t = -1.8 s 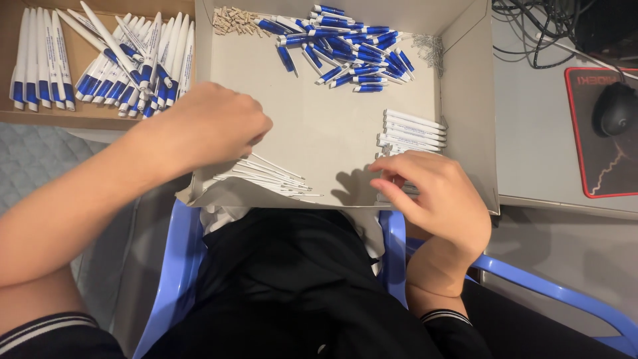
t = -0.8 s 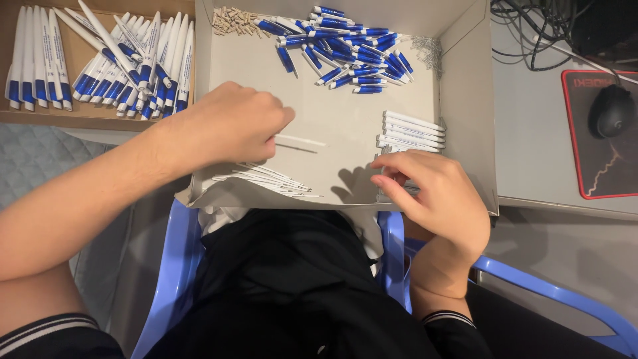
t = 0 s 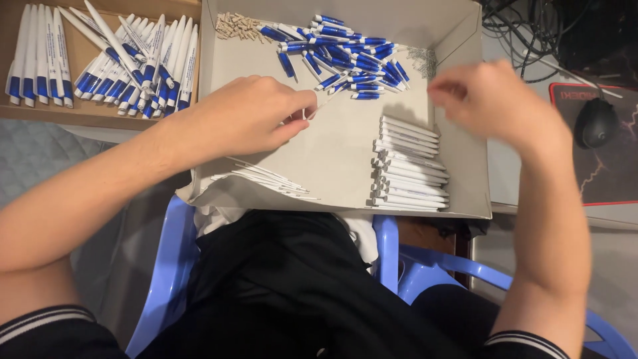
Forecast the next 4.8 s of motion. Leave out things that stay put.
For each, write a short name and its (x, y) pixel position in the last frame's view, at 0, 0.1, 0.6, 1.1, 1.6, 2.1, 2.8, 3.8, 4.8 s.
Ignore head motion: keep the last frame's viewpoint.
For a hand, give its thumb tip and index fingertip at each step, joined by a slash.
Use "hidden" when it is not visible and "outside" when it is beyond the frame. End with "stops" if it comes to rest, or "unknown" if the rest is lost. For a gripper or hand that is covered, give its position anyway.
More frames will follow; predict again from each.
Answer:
thin white ink refill: (317, 112) (320, 111) (317, 120) (318, 121) (320, 120) (317, 120) (317, 124) (323, 115) (334, 105)
left hand: (299, 122)/(297, 122) (303, 123)/(296, 126) (300, 121)/(298, 130) (300, 127)/(293, 134) (303, 129)/(297, 134) (296, 124)/(288, 138) (292, 124)/(280, 140) (312, 119)/(298, 123) (335, 106)/(299, 108)
right hand: (441, 92)/(435, 102) (440, 73)/(431, 88) (431, 120)/(433, 105) (441, 105)/(434, 99) (448, 107)/(439, 103) (390, 93)/(403, 101) (341, 107)/(342, 110) (345, 106)/(345, 107) (358, 83)/(349, 103)

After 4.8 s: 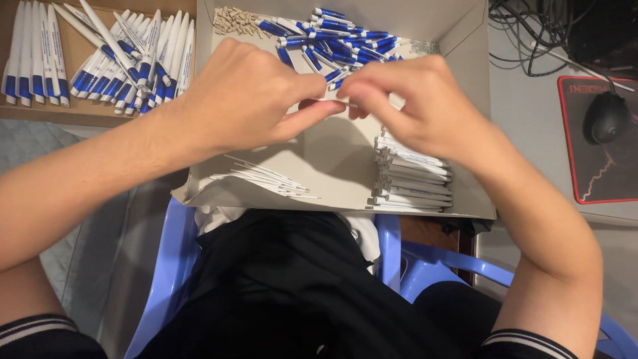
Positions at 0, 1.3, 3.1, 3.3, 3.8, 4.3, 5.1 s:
white pen barrel: hidden (361, 118) (340, 129) stops
small beige plastic insert: hidden hidden hidden hidden (351, 101) (353, 110) (347, 115)
left hand: (334, 104)/(298, 107) (307, 105)/(294, 105) (252, 26)/(255, 31) (299, 40)/(299, 37) (340, 102)/(345, 100) (345, 110)/(344, 114) (339, 110)/(341, 116)
right hand: (358, 81)/(349, 101) (357, 124)/(357, 117) (347, 132)/(341, 126) (348, 131)/(339, 127) (347, 131)/(344, 128) stops

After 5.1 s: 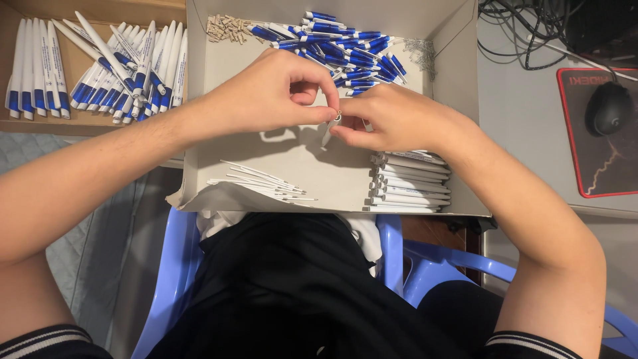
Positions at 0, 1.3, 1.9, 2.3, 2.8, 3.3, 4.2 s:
white pen barrel: (330, 131) (343, 102) (337, 93) (336, 95) (334, 98) (338, 105) (349, 122)
small beige plastic insert: (337, 117) (335, 94) (324, 89) (324, 91) hidden hidden hidden
blue pen top with white clip: hidden (294, 59) (302, 79) (303, 85) (304, 92) (310, 102) (299, 114)
left hand: (328, 112)/(330, 118) (282, 58)/(286, 55) (300, 83)/(304, 73) (302, 90)/(303, 82) (304, 98)/(304, 88) (323, 115)/(324, 104) (313, 124)/(315, 114)
right hand: (337, 134)/(340, 132) (344, 110)/(343, 119) (341, 103)/(358, 105) (339, 105)/(357, 108) (338, 107)/(358, 111) (341, 114)/(341, 112) (599, 336)/(587, 319)

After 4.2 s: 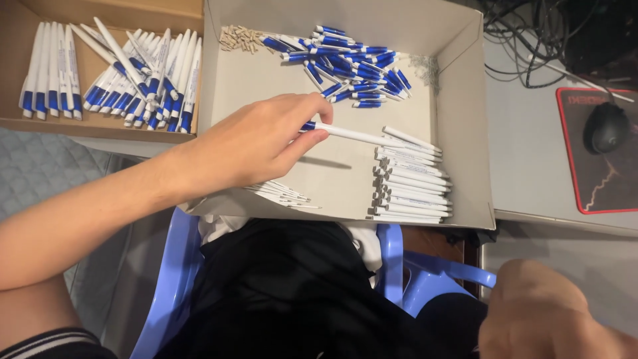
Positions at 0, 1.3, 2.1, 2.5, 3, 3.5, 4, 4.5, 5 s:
white pen barrel: (357, 135) (359, 139) (360, 139) (359, 140) (365, 155) stops
blue pen top with white clip: (309, 126) (309, 129) (314, 127) (318, 139) (325, 154) (310, 149) (314, 159) stops
left hand: (322, 135)/(324, 126) (322, 136)/(323, 129) (325, 134)/(324, 129) (325, 127)/(310, 139) (299, 167)/(333, 135) (305, 158)/(308, 143) (305, 169)/(312, 150) (304, 164)/(310, 152) (307, 166)/(309, 155)

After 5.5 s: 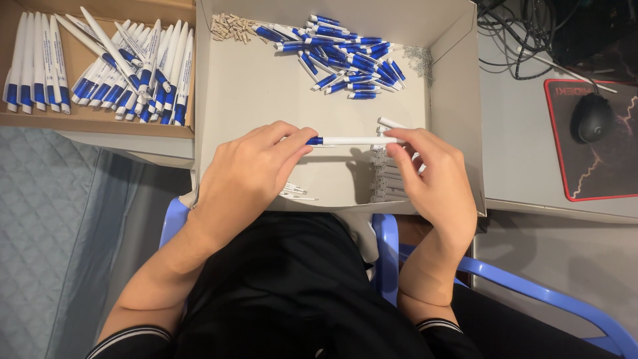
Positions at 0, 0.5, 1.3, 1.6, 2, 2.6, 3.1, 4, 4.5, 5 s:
right hand: (394, 146)/(385, 140) (397, 147)/(390, 145) (398, 144)/(390, 158) (390, 152)/(390, 145) (393, 149)/(389, 148) (391, 147)/(385, 150) (391, 149)/(387, 150) (391, 148)/(382, 147) (386, 150)/(386, 139) (393, 144)/(385, 161)

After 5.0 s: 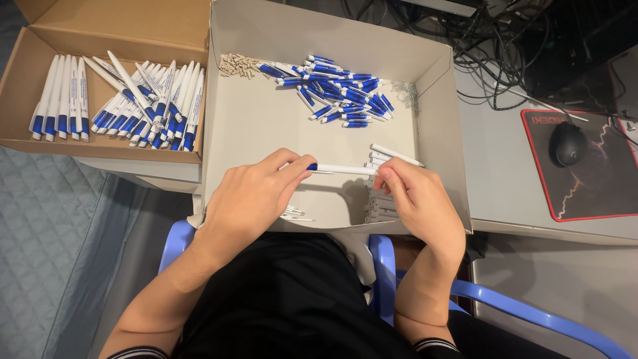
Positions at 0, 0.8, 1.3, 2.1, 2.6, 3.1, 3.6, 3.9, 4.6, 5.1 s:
white pen barrel: (350, 170) (349, 169) (351, 169) (348, 170) (242, 70) (103, 69) hidden hidden hidden hidden
blue pen top with white clip: (311, 167) (311, 167) (310, 167) (309, 167) (186, 112) (95, 104) hidden hidden hidden hidden
left hand: (303, 175)/(314, 165) (302, 176)/(313, 164) (302, 176)/(313, 165) (303, 176)/(312, 165) (193, 123)/(188, 104) (103, 107)/(91, 104) (123, 98)/(99, 92) (169, 104)/(146, 80) (192, 91)/(188, 79) (261, 199)/(266, 192)
right hand: (383, 167)/(376, 183) (379, 173)/(377, 178) (377, 176)/(376, 168) (379, 175)/(369, 179) (371, 182)/(373, 187) (358, 238)/(355, 217) (358, 240)/(360, 227) (364, 240)/(361, 223) (402, 197)/(396, 189) (407, 193)/(398, 190)

